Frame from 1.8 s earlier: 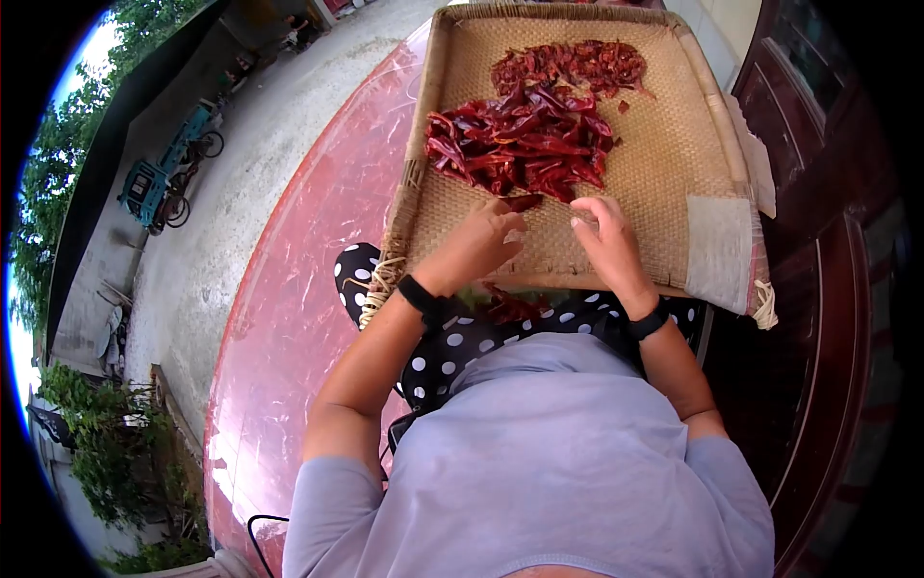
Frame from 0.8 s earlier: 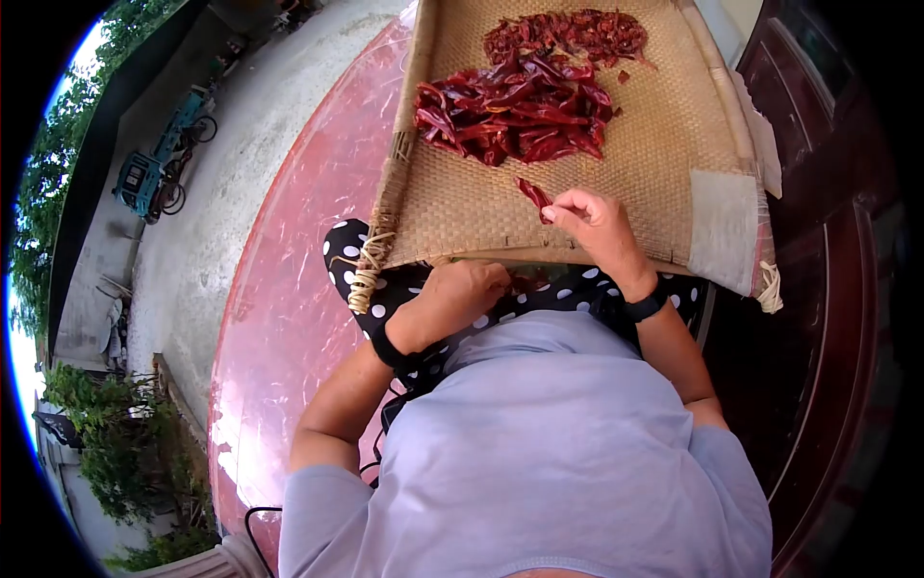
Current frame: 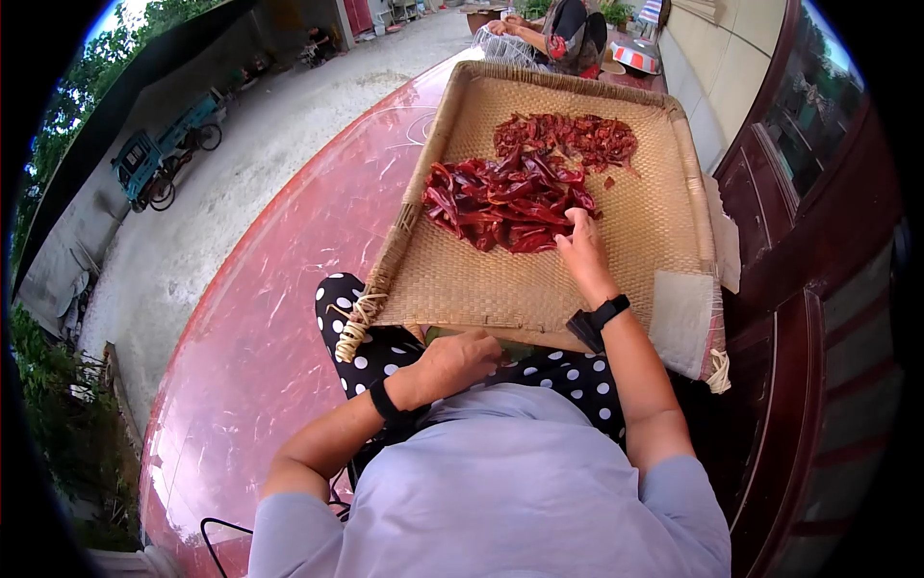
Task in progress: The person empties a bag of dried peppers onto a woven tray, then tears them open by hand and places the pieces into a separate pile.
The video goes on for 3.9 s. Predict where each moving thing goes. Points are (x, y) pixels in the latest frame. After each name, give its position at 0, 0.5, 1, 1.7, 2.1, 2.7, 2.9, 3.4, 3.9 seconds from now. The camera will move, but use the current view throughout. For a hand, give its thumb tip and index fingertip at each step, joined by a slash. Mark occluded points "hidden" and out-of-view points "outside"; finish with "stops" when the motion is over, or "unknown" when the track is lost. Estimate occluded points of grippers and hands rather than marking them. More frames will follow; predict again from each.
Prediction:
pile of whole dried red peppers: (508, 201) (508, 201) (508, 201) (502, 204) (495, 213) (510, 221) (514, 231) stops
dried red pepper: (549, 217) (544, 242) (500, 322) hidden hidden hidden hidden hidden hidden
left hand: (490, 368)/(493, 354) (495, 354)/(501, 329) (502, 344)/(501, 327) (488, 365)/(491, 352) (463, 279)/(464, 258) (498, 234)/(475, 207) (499, 245)/(481, 212) (456, 295)/(449, 269) (458, 286)/(456, 270)
right hand: (559, 234)/(568, 214) (569, 255)/(566, 255) (541, 284)/(541, 280) (538, 173)/(549, 162) (521, 189)/(531, 193) (511, 160)/(512, 161) (494, 166)/(497, 169) (547, 165)/(554, 162) (563, 160)/(572, 166)

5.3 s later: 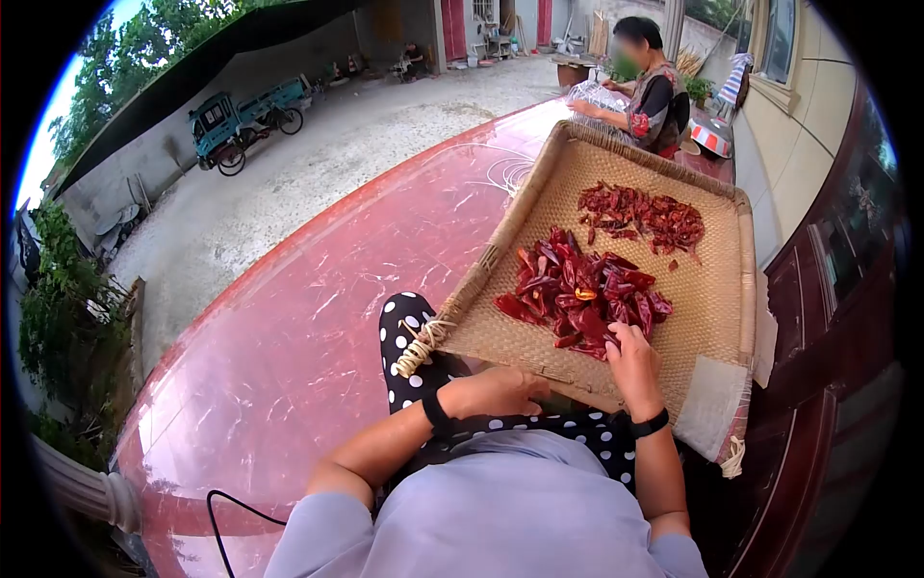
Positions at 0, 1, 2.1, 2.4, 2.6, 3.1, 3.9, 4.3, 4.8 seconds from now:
dried red pepper: (595, 328) (559, 377) (575, 372) hidden hidden hidden hidden hidden hidden
broad dried red pepper: hidden hidden hidden hidden hidden hidden (627, 321) (561, 358) hidden
left hand: (534, 409)/(546, 396) (559, 362)/(554, 357) (568, 382)/(576, 368) (523, 395)/(530, 387) (520, 398)/(529, 390) (548, 389)/(557, 382) (594, 355)/(584, 329) (556, 353)/(551, 345) (577, 374)/(577, 345)
right hand: (611, 344)/(617, 323) (571, 389)/(573, 374) (584, 378)/(581, 363) (633, 355)/(634, 340) (642, 351)/(648, 334) (631, 342)/(633, 329) (629, 339)/(628, 331) (594, 375)/(608, 348) (604, 363)/(609, 350)

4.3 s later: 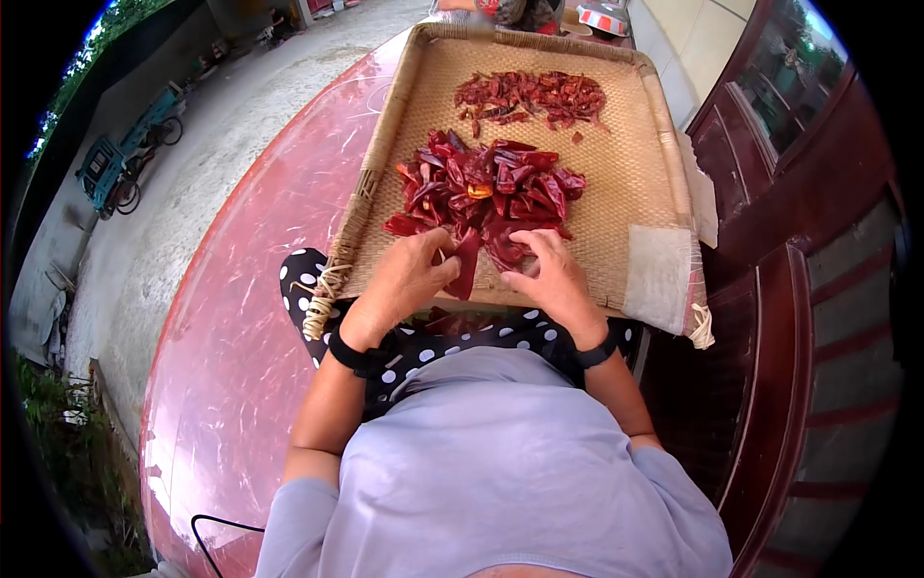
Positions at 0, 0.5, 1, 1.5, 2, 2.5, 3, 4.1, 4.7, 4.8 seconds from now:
dried red pepper: (505, 249) (525, 245) (503, 283) hidden hidden hidden hidden hidden hidden hidden
dried red pepper: hidden hidden (549, 225) (450, 333) hidden hidden hidden hidden hidden hidden
dried red pepper: hidden hidden hidden hidden (537, 239) (523, 236) (486, 299) hidden hidden hidden
left hand: (455, 263)/(448, 255) (490, 278)/(482, 246) (500, 289)/(501, 271) (459, 298)/(458, 287) (467, 332)/(469, 323) (485, 283)/(490, 262) (474, 301)/(470, 293) (470, 344)/(472, 331) (485, 257)/(473, 226) (488, 250)/(478, 224)
right hand: (511, 274)/(518, 240) (518, 258)/(520, 242) (537, 237)/(540, 223) (492, 289)/(488, 270) (539, 248)/(544, 225) (537, 237)/(540, 232) (521, 257)/(518, 247) (531, 238)/(536, 200) (525, 223)/(520, 214) (515, 232)/(509, 221)

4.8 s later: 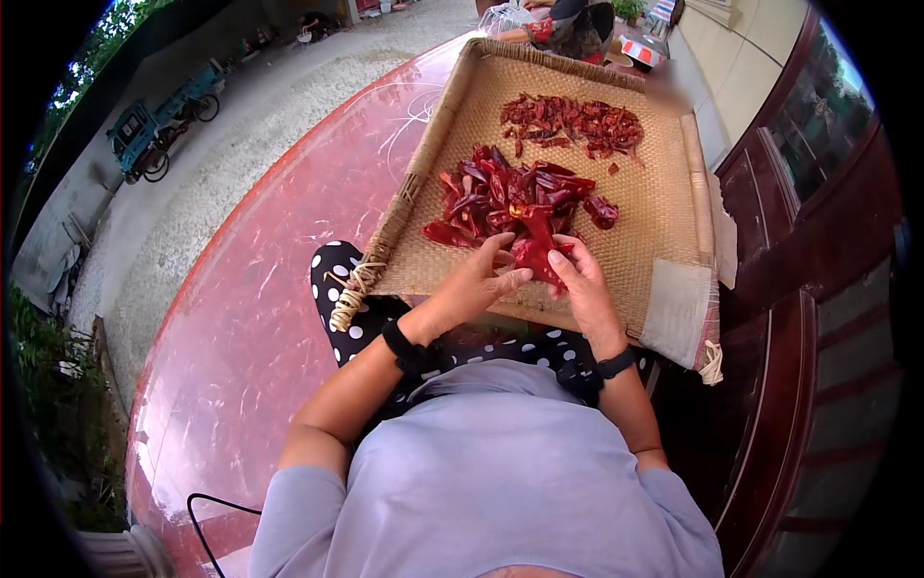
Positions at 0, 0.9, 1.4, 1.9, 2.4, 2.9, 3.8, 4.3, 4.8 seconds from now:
broad dried red pepper: (536, 260) (533, 264) (505, 293) hidden hidden hidden hidden hidden hidden
long dried red pepper: (539, 224) (559, 239) (533, 269) (494, 325) hidden hidden hidden hidden hidden
tapered dried red pepper: (448, 234) (448, 234) (448, 234) (448, 234) (459, 233) (459, 258) hidden hidden hidden
broad dried red pepper: hidden hidden hidden (535, 267) (532, 264) (528, 270) (496, 327) hidden hidden
left hand: (526, 266)/(518, 240) (502, 298)/(505, 263) (493, 309)/(497, 287) (458, 340)/(455, 320) (449, 249)/(453, 230) (441, 250)/(447, 236) (466, 334)/(464, 332) (475, 325)/(469, 321) (442, 318)/(441, 317)
right hand: (552, 252)/(546, 241) (577, 255)/(564, 251) (552, 278)/(536, 276) (515, 327)/(522, 322) (539, 269)/(548, 238) (536, 279)/(544, 259) (505, 336)/(513, 323) (506, 339)/(509, 329) (508, 338)/(502, 322)

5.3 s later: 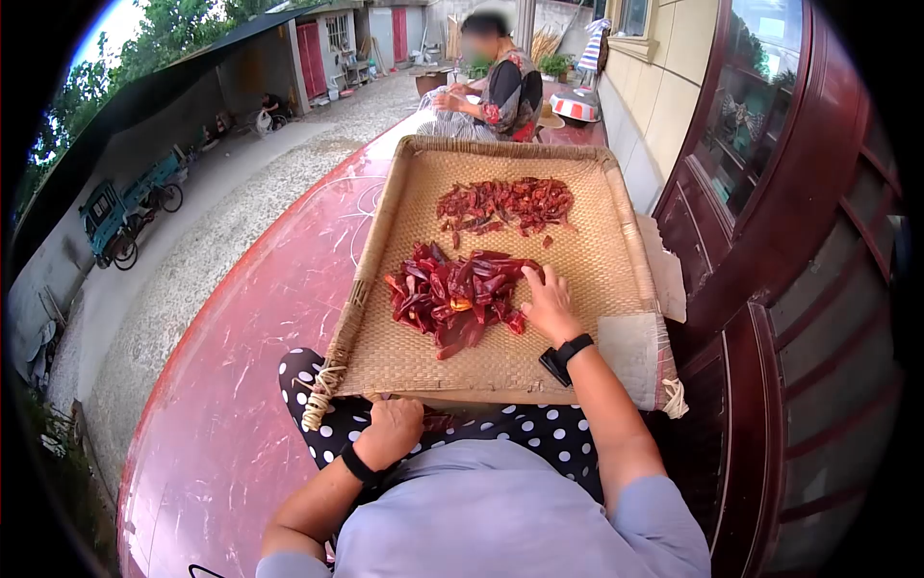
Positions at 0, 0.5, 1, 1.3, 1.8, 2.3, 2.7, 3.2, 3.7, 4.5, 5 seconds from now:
short wrinkled dried red pepper: (536, 290) (530, 288) (471, 371) (459, 381) (454, 419) hidden hidden hidden hidden hidden hidden
long dried red pepper: hidden hidden hidden hidden hidden hidden (488, 281) (475, 319) (452, 415) hidden hidden
left hand: (417, 416)/(408, 416) (442, 410)/(439, 392) (466, 361)/(466, 342) (446, 372)/(449, 362) (428, 407)/(427, 401) (448, 412)/(444, 408) (447, 407)/(444, 403) (408, 352)/(405, 344) (452, 316)/(464, 294) (464, 340)/(463, 343) (460, 340)/(456, 346)
right hand: (527, 307)/(526, 270) (532, 302)/(539, 285) (475, 363)/(464, 351) (468, 378)/(462, 372) (465, 413)/(464, 404) (484, 340)/(474, 324) (476, 311)/(464, 283) (489, 327)/(483, 322) (463, 417)/(456, 404) (489, 362)/(493, 334) (509, 352)/(503, 341)

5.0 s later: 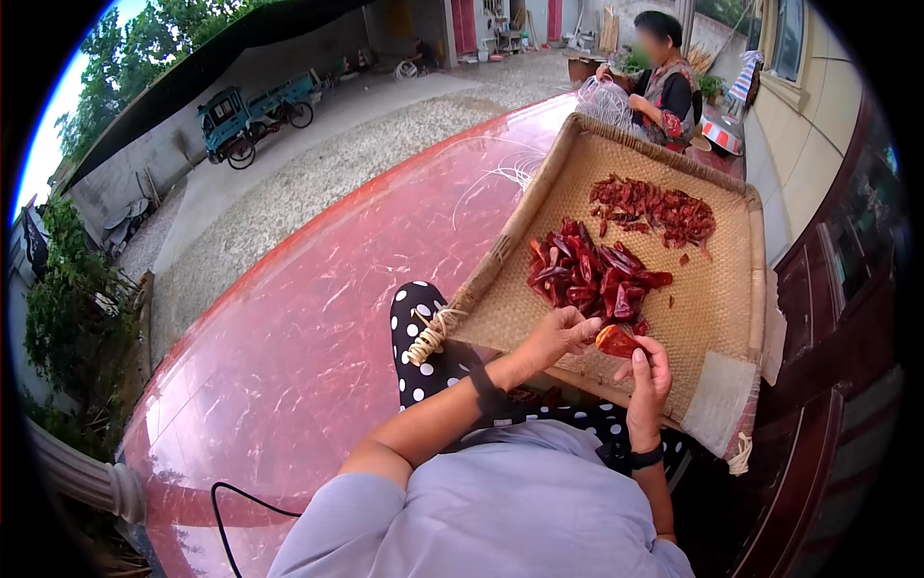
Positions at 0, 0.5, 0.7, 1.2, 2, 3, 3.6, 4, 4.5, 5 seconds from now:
dried red pepper: (618, 341) (558, 390) (558, 390) hidden hidden hidden hidden hidden hidden hidden
dried red pepper: hidden (594, 298) (600, 348) hidden hidden hidden hidden hidden hidden hidden
dried red pepper: hidden (626, 303) (626, 303) (624, 304) (588, 337) (563, 394) hidden hidden hidden hidden
dried red pepper: hidden hidden hidden hidden hidden hidden hidden (580, 330) (553, 323) (577, 344)
dried red pepper: hidden hidden hidden hidden hidden hidden hidden (620, 292) (575, 372) (570, 371)
left hand: (596, 324)/(587, 329) (580, 318)/(576, 303) (578, 356)/(585, 345) (544, 408)/(553, 397) (549, 408)/(551, 401) (531, 394)/(528, 388) (566, 347)/(576, 333) (566, 339)/(570, 329) (549, 327)/(547, 329) (565, 348)/(567, 353)
right hand: (638, 351)/(634, 339) (581, 385)/(581, 373) (622, 357)/(626, 342) (618, 336)/(622, 318) (594, 352)/(590, 343) (574, 410)/(572, 410) (623, 328)/(625, 307) (622, 301)/(625, 284) (582, 376)/(586, 367) (578, 369)/(580, 365)

